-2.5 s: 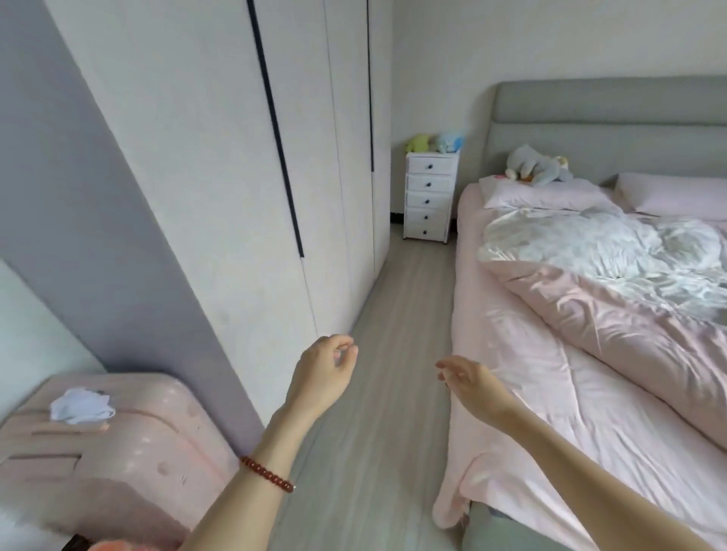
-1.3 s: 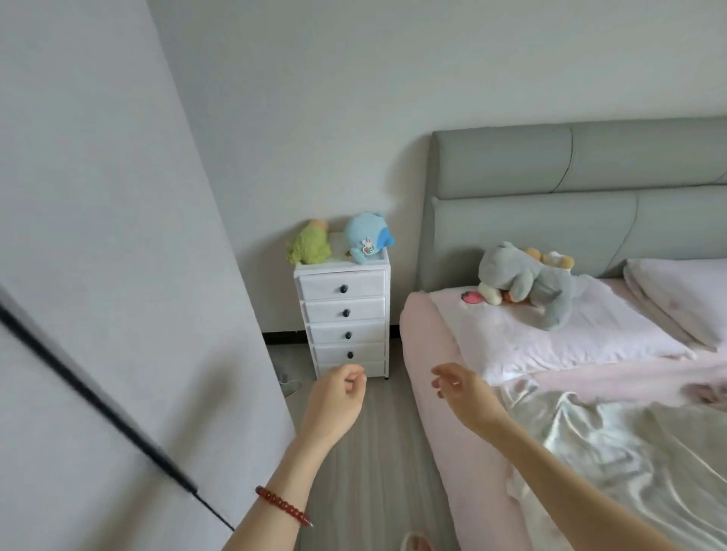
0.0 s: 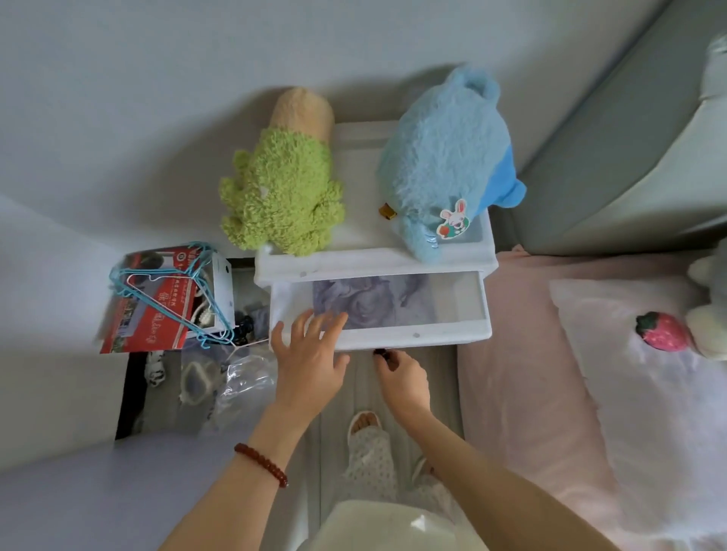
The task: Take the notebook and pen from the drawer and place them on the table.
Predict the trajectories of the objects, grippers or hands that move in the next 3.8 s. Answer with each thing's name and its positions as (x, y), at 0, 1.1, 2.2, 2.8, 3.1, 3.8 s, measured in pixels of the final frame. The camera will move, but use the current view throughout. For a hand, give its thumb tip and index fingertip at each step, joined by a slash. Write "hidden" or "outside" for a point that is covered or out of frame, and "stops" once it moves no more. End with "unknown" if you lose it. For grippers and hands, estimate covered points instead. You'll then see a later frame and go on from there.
white plastic drawer: (381, 314) (381, 346) (381, 346) (381, 346) (380, 343) (372, 297)
purple illustrated notebook: (373, 301) (373, 301) (383, 321) (381, 359) (291, 337) (119, 118)
black pen: hidden (363, 285) (376, 292) (334, 339) (281, 297) (230, 240)
left hand: (340, 352)/(340, 313) (340, 337)/(337, 316) (382, 307)/(363, 295) (337, 352)/(326, 346) (291, 303)/(273, 307) (257, 246)/(234, 261)
right hand: (379, 356)/(376, 365) (406, 323)/(414, 285) (421, 332)/(432, 312) (422, 401)/(418, 364) (416, 427)/(370, 385) (395, 313)/(374, 292)

